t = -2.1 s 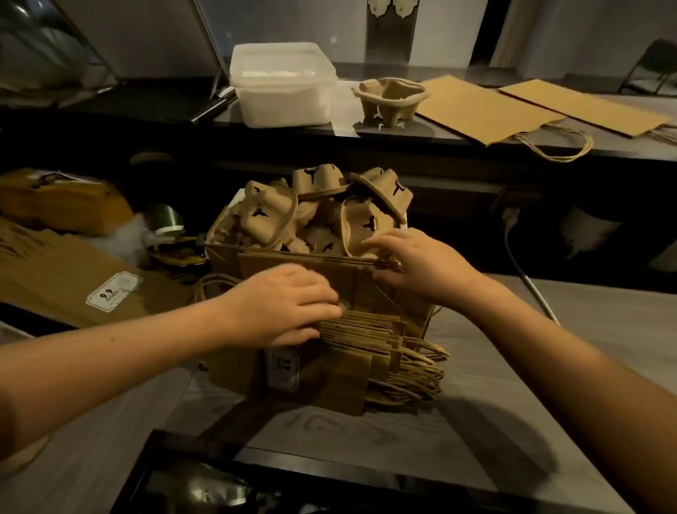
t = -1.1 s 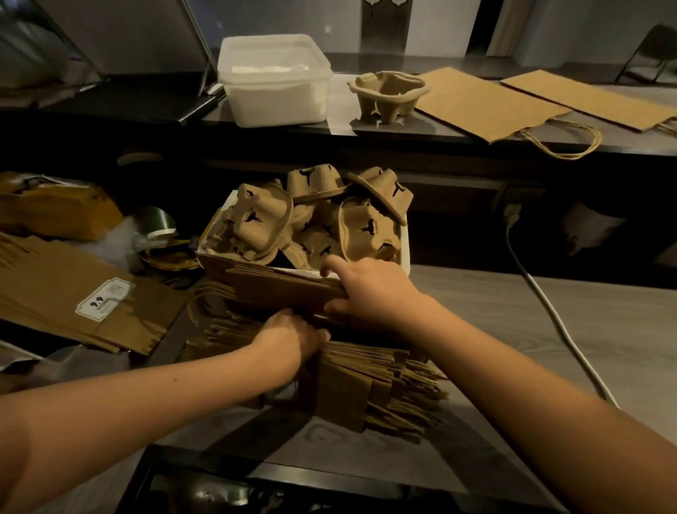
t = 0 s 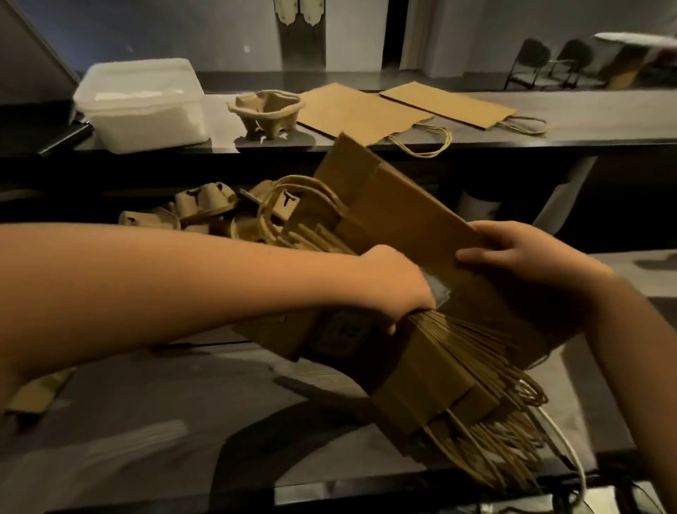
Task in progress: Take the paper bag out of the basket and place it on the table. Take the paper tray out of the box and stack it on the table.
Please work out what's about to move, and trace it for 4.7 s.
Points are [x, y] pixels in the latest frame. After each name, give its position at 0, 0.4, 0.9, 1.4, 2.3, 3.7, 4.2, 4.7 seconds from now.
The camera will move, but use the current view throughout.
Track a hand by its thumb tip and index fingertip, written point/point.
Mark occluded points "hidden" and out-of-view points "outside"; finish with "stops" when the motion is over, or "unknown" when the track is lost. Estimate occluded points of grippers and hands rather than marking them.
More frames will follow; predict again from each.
stack of narrow brown paper bags: [386, 355] [419, 339] [432, 306] [441, 308] [454, 299] [458, 292] stops
wide brown paper bags: [450, 254] [482, 272] [499, 284] [503, 307] [508, 294] stops
pulp cup tray: [148, 220] [148, 220] [148, 220] [148, 220] [148, 220] [148, 220] [148, 220] [149, 245]
left hand: [409, 326]/[433, 303] [432, 324]/[459, 295] [441, 299]/[458, 288] [442, 294]/[472, 281] [433, 290]/[406, 277] [313, 240]/[292, 209] [185, 245]/[172, 207] [205, 243]/[184, 182]
right hand: [450, 256]/[443, 238] [478, 271]/[473, 255] [475, 272]/[474, 274] [478, 288]/[483, 282] [470, 268]/[476, 264] [317, 243]/[323, 204] [245, 246]/[278, 191] [241, 239]/[286, 189]

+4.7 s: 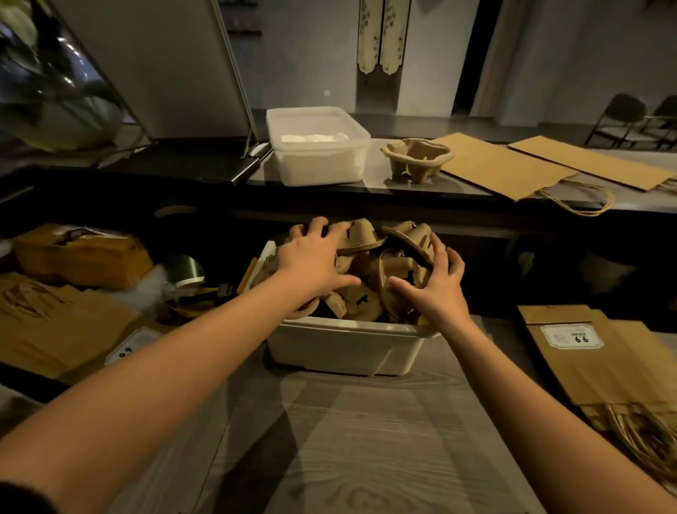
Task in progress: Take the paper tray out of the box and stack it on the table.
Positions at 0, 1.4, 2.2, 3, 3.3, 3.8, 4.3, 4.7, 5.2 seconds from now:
pulp cup tray: [299, 270] [313, 296] [292, 396] [282, 411] stops
pulp cup tray: [413, 242] [486, 235] [480, 369] [391, 396] stops
pulp cup tray: [402, 281] [471, 278] [474, 416] [428, 442] [436, 443] stops
pulp cup tray: [358, 235] [400, 271] [357, 284] [357, 284] [357, 284] [355, 282] [365, 284] [398, 270] [471, 340]
pulp cup tray: hidden hidden [273, 290] [273, 290] [273, 290] [275, 278] [291, 293] [304, 276] [346, 416]
pulp cup tray: hidden hidden [391, 263] [391, 263] [391, 263] [391, 263] [397, 261] [435, 267] [516, 318]
left hand: [358, 276]/[343, 217] [362, 308]/[361, 257] [306, 455]/[330, 404] [320, 430]/[335, 402] [340, 305]/[336, 262] [336, 290]/[310, 260] [324, 305]/[313, 267] [307, 242]/[311, 237] [342, 369]/[352, 373]
right hand: [388, 276]/[433, 233] [470, 271]/[501, 257] [472, 408]/[497, 397] [431, 424]/[425, 398] [442, 365]/[437, 350] [376, 285]/[401, 263] [381, 287]/[399, 255] [419, 266]/[439, 239] [490, 338]/[501, 318]

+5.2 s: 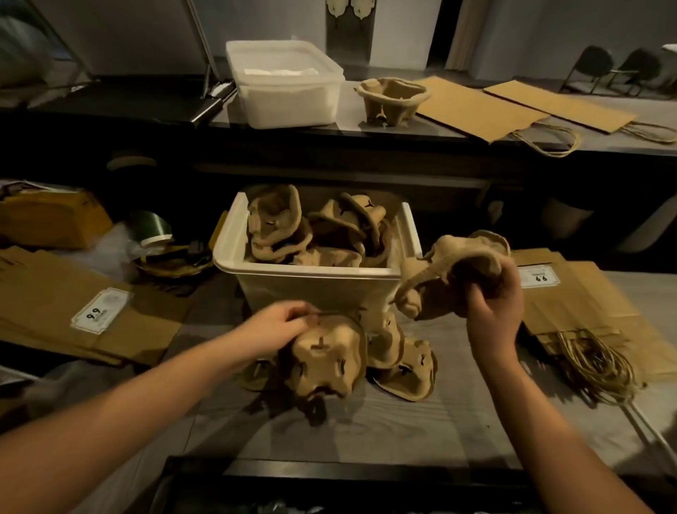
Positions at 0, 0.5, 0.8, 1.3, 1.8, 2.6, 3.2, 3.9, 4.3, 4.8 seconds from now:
pulp cup tray: [379, 337] [379, 337] [379, 337] [366, 335] [367, 333] [302, 338] [293, 338] stops
pulp cup tray: [444, 278] [448, 332] [450, 329] [439, 348] [425, 354] [364, 338] [368, 331] stops
pulp cup tray: [327, 357] [310, 393] [307, 400] [299, 406] stops
pulp cup tray: [487, 254] [507, 310] [511, 316] [498, 333] [485, 329] [434, 370] stops
left hand: [321, 313]/[332, 316] [315, 352]/[317, 349] [329, 381]/[332, 360] [409, 370]/[434, 329] [412, 377]/[431, 355] [289, 366]/[308, 310] [306, 269]/[311, 254] [300, 248]/[311, 204] [288, 213]/[305, 182] [257, 187]/[259, 158]
right hand: [462, 275]/[473, 253] [476, 335]/[469, 310] [479, 337]/[472, 311] [462, 367]/[460, 337] [487, 337]/[469, 315] [343, 310]/[340, 300] [354, 263]/[345, 257] [344, 232]/[351, 189] [364, 206]/[364, 178] [404, 185]/[413, 152]

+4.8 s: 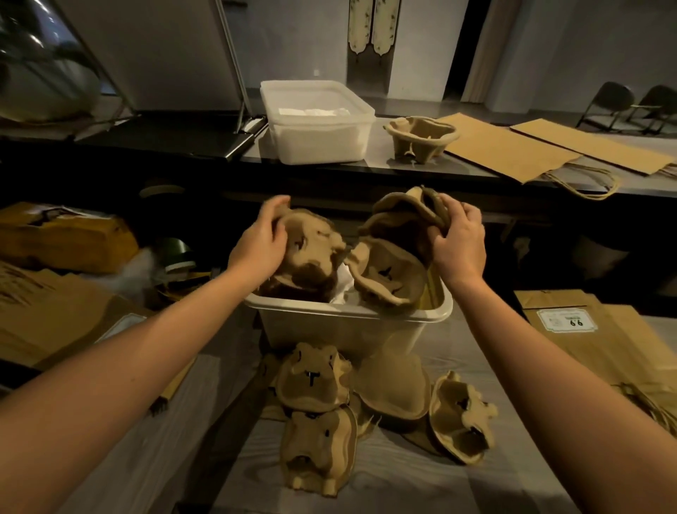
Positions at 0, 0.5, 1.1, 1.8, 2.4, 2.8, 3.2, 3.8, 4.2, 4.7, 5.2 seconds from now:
pulp cup tray: [309, 247] [324, 288] [403, 404] [406, 461] [400, 447] [398, 446] stops
pulp cup tray: [296, 278] [336, 276] [421, 352] [459, 387] [450, 379] stops
pulp cup tray: hidden hidden [394, 247] [394, 247] [394, 247] [394, 247] [396, 247] [399, 252] [381, 244] [335, 204] [372, 236]
pulp cup tray: hidden hidden [371, 264] [371, 264] [371, 264] [371, 264] [370, 268] [369, 275] [369, 280] [370, 244] [367, 235]
pulp cup tray: hidden hidden [370, 291] [370, 291] [370, 291] [370, 291] [370, 291] [370, 291] [363, 286] [351, 277] hidden
left hand: [284, 221]/[287, 193] [296, 245]/[315, 259] [387, 350]/[409, 335] [410, 410]/[431, 405] [384, 436]/[402, 418] [396, 410]/[411, 401] [387, 242]/[383, 213] [392, 225]/[390, 225] [362, 248]/[352, 230] [307, 206]/[311, 194] [335, 230]/[343, 212]
right hand: [432, 223]/[442, 190] [393, 270]/[394, 233] [419, 341]/[413, 322] [479, 368]/[471, 357] [474, 349]/[464, 347] [493, 324]/[483, 318] [462, 295]/[454, 287] [456, 297]/[447, 289] [453, 292]/[443, 285] [424, 267]/[429, 247] [367, 283]/[399, 203]

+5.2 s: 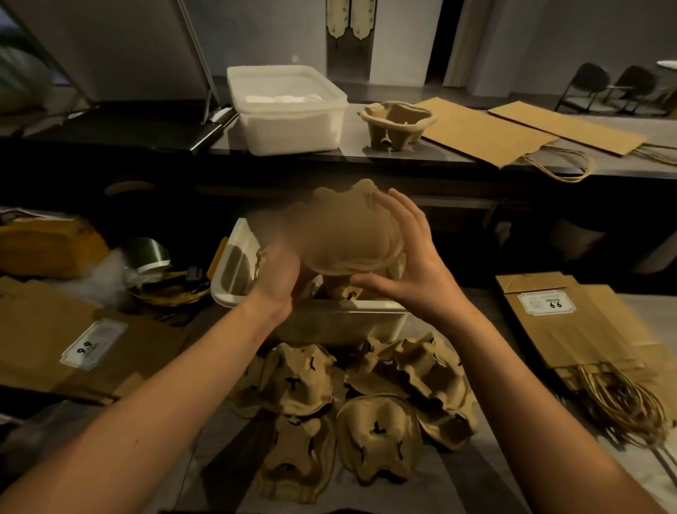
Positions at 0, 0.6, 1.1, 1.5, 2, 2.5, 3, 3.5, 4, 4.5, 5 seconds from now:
pulp cup tray: [347, 228] [371, 238] [384, 240] [386, 233] [453, 253] [468, 344] [462, 357] stops
pulp cup tray: [341, 228] [335, 217] [347, 222] [347, 236] [320, 214] [331, 219] [350, 268] [335, 298] [353, 365] [358, 364] [357, 375]
pulp cup tray: hidden hidden hidden hidden [322, 267] [333, 270] [341, 323] [320, 354] [276, 380] [275, 364] [283, 372]
left hand: [309, 223]/[315, 204] [340, 237]/[332, 218] [337, 228]/[347, 223] [373, 262]/[342, 200] [312, 230]/[289, 198] [305, 233]/[318, 236] [320, 269]/[330, 251] [307, 297]/[321, 276] [253, 338]/[268, 332] [240, 342]/[246, 340] [236, 337]/[236, 329]
right hand: [343, 277]/[371, 193] [365, 237]/[392, 186] [414, 229]/[415, 200] [417, 233]/[414, 220] [484, 255]/[477, 234] [489, 341]/[484, 331] [437, 257]/[433, 247] [333, 332]/[337, 268] [376, 392]/[368, 333] [351, 412]/[359, 373] [354, 361]/[354, 355]

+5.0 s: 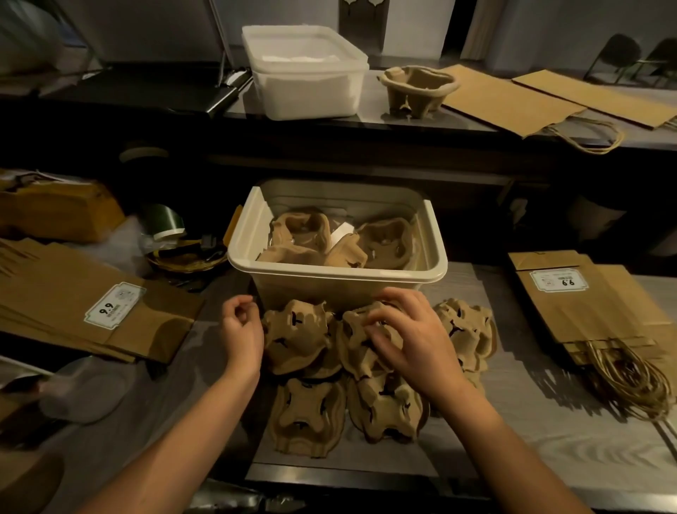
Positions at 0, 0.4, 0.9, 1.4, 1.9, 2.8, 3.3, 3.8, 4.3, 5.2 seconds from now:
pulp cup tray: [290, 255] [292, 254] [293, 253] [299, 223] [284, 221] [326, 385] [326, 392] stops
pulp cup tray: [346, 252] [346, 252] [337, 252] [337, 231] [384, 215] [411, 329] [406, 336] stops
left hand: [251, 302]/[251, 295] [311, 230]/[314, 220] [291, 255]/[306, 233] [299, 206]/[301, 193] [265, 208]/[259, 199] [325, 354]/[339, 331] [323, 387]/[347, 342] [350, 334]/[358, 300] [309, 244]/[312, 239] [292, 270]/[301, 264]
right hand: [368, 325]/[367, 320] [365, 254]/[361, 230] [351, 272]/[330, 222] [335, 239]/[351, 191] [378, 213]/[399, 162] [405, 338]/[414, 287] [400, 327]/[419, 285] [407, 286]/[407, 264] [382, 265]/[388, 262] [376, 250]/[377, 250]

